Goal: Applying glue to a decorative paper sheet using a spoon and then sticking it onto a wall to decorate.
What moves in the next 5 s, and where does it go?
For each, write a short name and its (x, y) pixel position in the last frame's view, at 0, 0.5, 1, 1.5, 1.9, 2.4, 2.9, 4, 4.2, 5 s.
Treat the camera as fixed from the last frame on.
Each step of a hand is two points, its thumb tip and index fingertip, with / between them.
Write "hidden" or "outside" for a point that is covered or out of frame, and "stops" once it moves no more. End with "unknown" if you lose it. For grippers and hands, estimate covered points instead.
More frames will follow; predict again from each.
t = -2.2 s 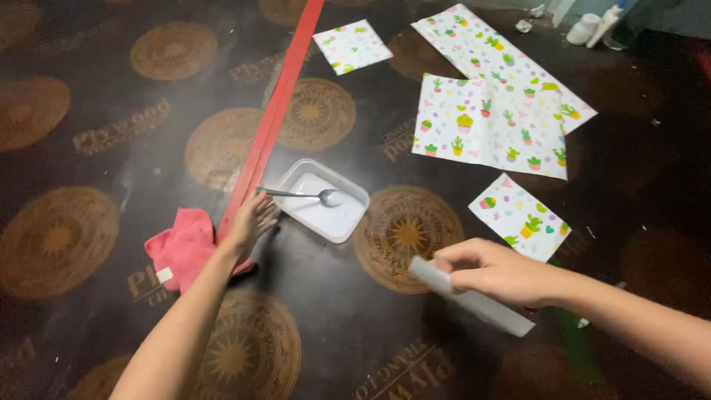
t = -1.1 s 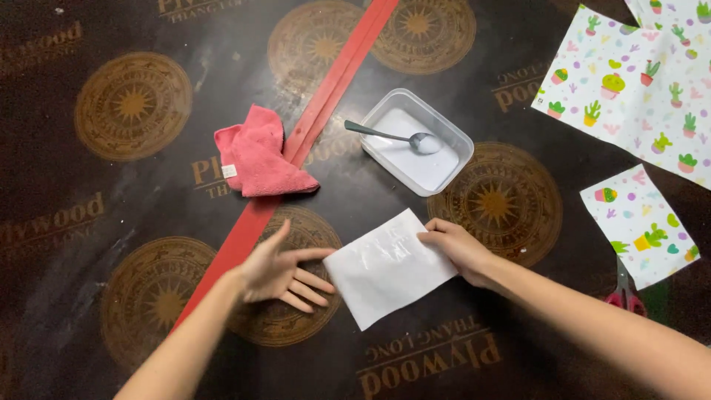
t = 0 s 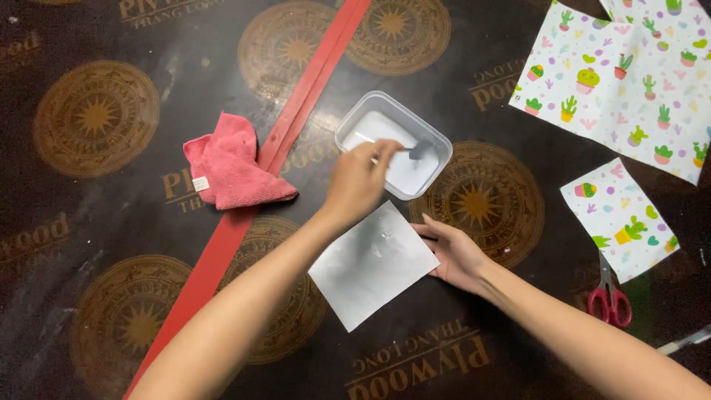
metal spoon: (400, 152) (386, 189) (380, 185) (379, 195) (354, 187) (360, 240) (359, 251) (334, 227) (346, 244) (333, 223)
left hand: (397, 144)/(404, 146) (385, 219)/(372, 221) (372, 225)/(357, 224) (371, 226)/(359, 224) (314, 175)/(330, 197) (337, 243)/(343, 236) (339, 254)/(345, 248) (313, 232)/(320, 225) (323, 246)/(330, 240) (309, 227)/(315, 220)
right hand: (424, 218)/(405, 229) (421, 224)/(402, 234) (421, 228)/(403, 230) (422, 227)/(404, 231) (424, 220)/(404, 227) (429, 209)/(403, 226) (434, 202)/(400, 224) (426, 197)/(389, 230) (426, 194)/(387, 221) (432, 193)/(393, 225)

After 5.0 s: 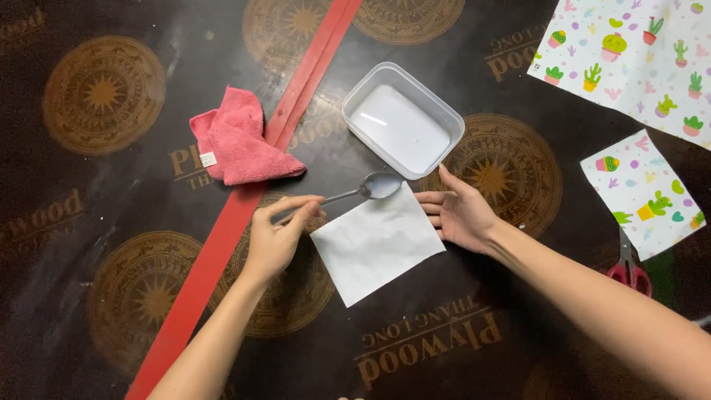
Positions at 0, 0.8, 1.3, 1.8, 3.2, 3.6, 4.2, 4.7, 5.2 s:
metal spoon: (340, 197) (346, 201) (344, 193) (344, 186) (344, 188) (340, 186) (354, 209) (363, 226) (347, 197)
left hand: (316, 202)/(322, 195) (327, 205)/(331, 197) (324, 200)/(330, 191) (323, 194)/(328, 185) (322, 195)/(328, 188) (317, 194)/(322, 188) (334, 208)/(340, 201) (344, 224)/(350, 216) (327, 203)/(332, 197)
right hand: (442, 166)/(401, 201) (437, 166)/(397, 196) (442, 165)/(399, 196) (454, 160)/(401, 193) (454, 165)/(411, 181) (457, 165)/(414, 182) (461, 169)/(419, 185) stops

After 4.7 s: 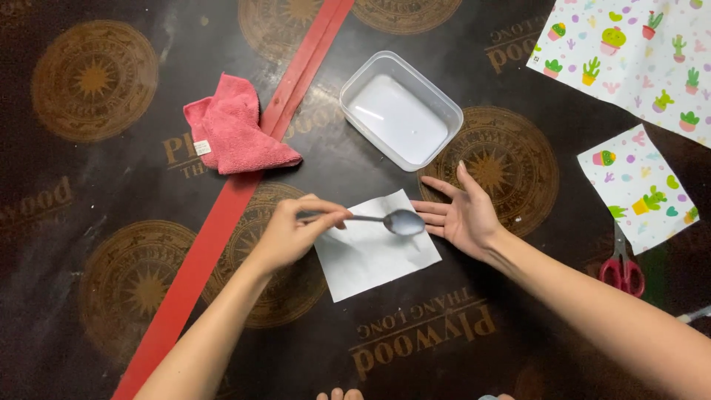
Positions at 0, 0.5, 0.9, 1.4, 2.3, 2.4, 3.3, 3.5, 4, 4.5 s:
metal spoon: (362, 218) (347, 188) (367, 220) (360, 205) (374, 233) (375, 236) (379, 245) (378, 239) (369, 232) (378, 248)
left hand: (344, 215)/(350, 208) (326, 194)/(332, 188) (350, 216)/(356, 212) (342, 203)/(347, 200) (361, 223)/(365, 224) (364, 225)/(367, 226) (364, 232)/(369, 233) (360, 228)/(365, 228) (351, 225)/(357, 223) (363, 242)/(370, 239)
right hand: (463, 162)/(421, 178) (462, 163)/(423, 179) (465, 164)/(428, 180) (467, 161)/(429, 176) (471, 173)/(433, 190) (470, 173)/(434, 190) (435, 225)/(432, 197) (440, 213)/(433, 202) (452, 195)/(427, 211) (456, 193)/(429, 210)

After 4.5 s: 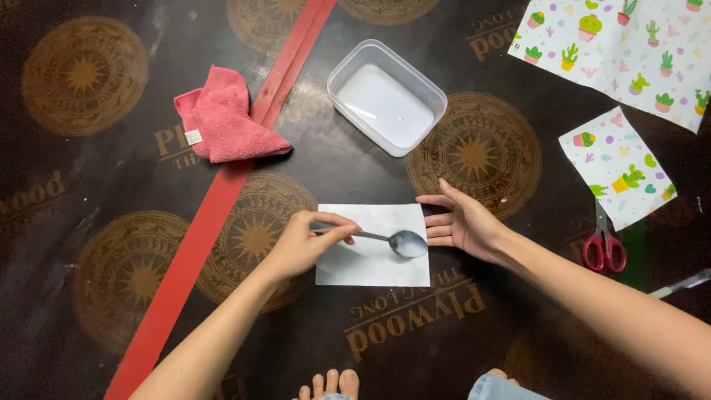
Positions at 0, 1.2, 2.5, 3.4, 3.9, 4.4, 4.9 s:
metal spoon: (368, 234) (371, 239) (379, 268) (369, 237) (370, 239) (378, 241) (383, 250)
left hand: (353, 229)/(360, 226) (356, 231)/(361, 230) (365, 251)/(368, 252) (351, 228)/(357, 230) (357, 231)/(361, 232) (365, 232)/(370, 234) (370, 241)/(373, 242)
right hand: (442, 179)/(418, 199) (431, 235)/(420, 242) (427, 234)/(416, 240) (432, 212)/(419, 229) (443, 200)/(425, 226) (450, 195)/(434, 221) (451, 195)/(434, 218)

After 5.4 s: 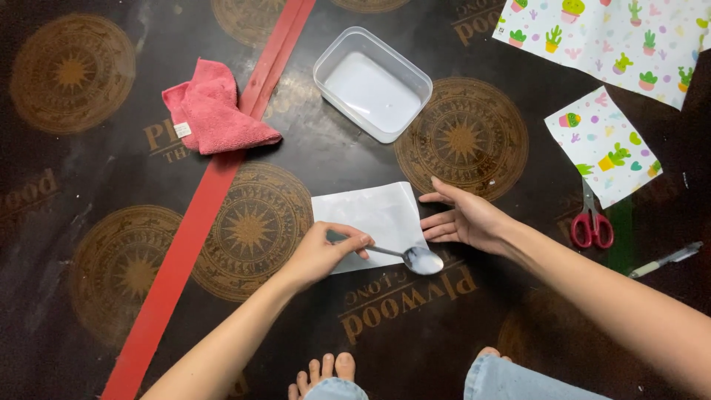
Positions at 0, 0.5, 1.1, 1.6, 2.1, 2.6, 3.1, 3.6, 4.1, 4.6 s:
small paper sheet with white back: (369, 228) (372, 227) (370, 231) (374, 226) (376, 226) (378, 227) (372, 239) (373, 239) (381, 239) (380, 239)
metal spoon: (384, 250) (377, 239) (351, 215) (347, 194) (341, 192) (324, 194) (347, 203) (336, 203) stops
left hand: (370, 236)/(376, 240) (358, 227)/(363, 230) (331, 209)/(337, 211) (326, 191)/(332, 189) (321, 190)/(326, 190) (304, 197)/(310, 193) (328, 203)/(333, 198) (316, 203)/(321, 199) stops
right hand: (434, 177)/(421, 199) (430, 180)/(424, 188) (405, 152)/(398, 169) (403, 145)/(392, 164) (406, 144)/(392, 164) (418, 142)/(402, 165) (412, 149)/(391, 174) (416, 147)/(396, 173) (410, 152)/(391, 178) (414, 152)/(394, 180)

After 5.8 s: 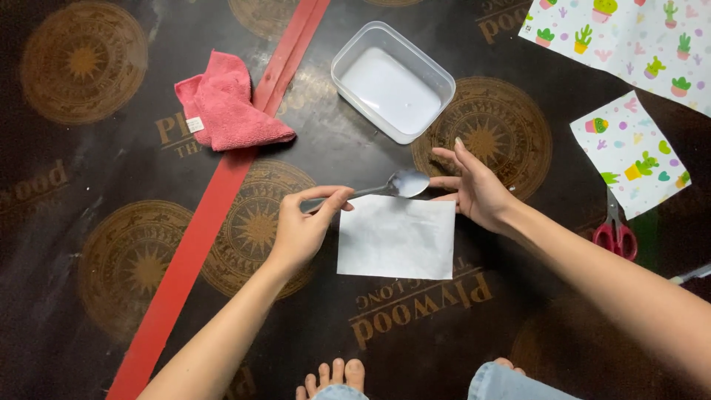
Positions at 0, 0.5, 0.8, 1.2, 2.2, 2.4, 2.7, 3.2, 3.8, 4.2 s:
small paper sheet with white back: (397, 237) (395, 238) (395, 238) (395, 241) (416, 248) (421, 254) (442, 297) (472, 301) (467, 304) (396, 240)
metal spoon: (367, 191) (378, 202) (363, 191) (367, 212) (343, 195) (362, 211) (344, 199) (344, 200) (339, 194) (326, 184)
left hand: (350, 192)/(355, 190) (357, 203)/(364, 199) (342, 195)/(347, 191) (347, 213)/(352, 206) (321, 200)/(327, 195) (339, 211)/(344, 207) (322, 202)/(327, 198) (321, 203)/(327, 199) (316, 195)/(321, 190) (300, 186)/(305, 181)
right hand: (460, 140)/(433, 150) (463, 140)/(432, 153) (467, 141)/(433, 155) (438, 149)/(410, 172) (434, 159)/(409, 201) (432, 166)/(413, 217) (417, 200)/(415, 247) (432, 272)/(452, 280) (423, 253)/(429, 281) (437, 162)/(387, 207)

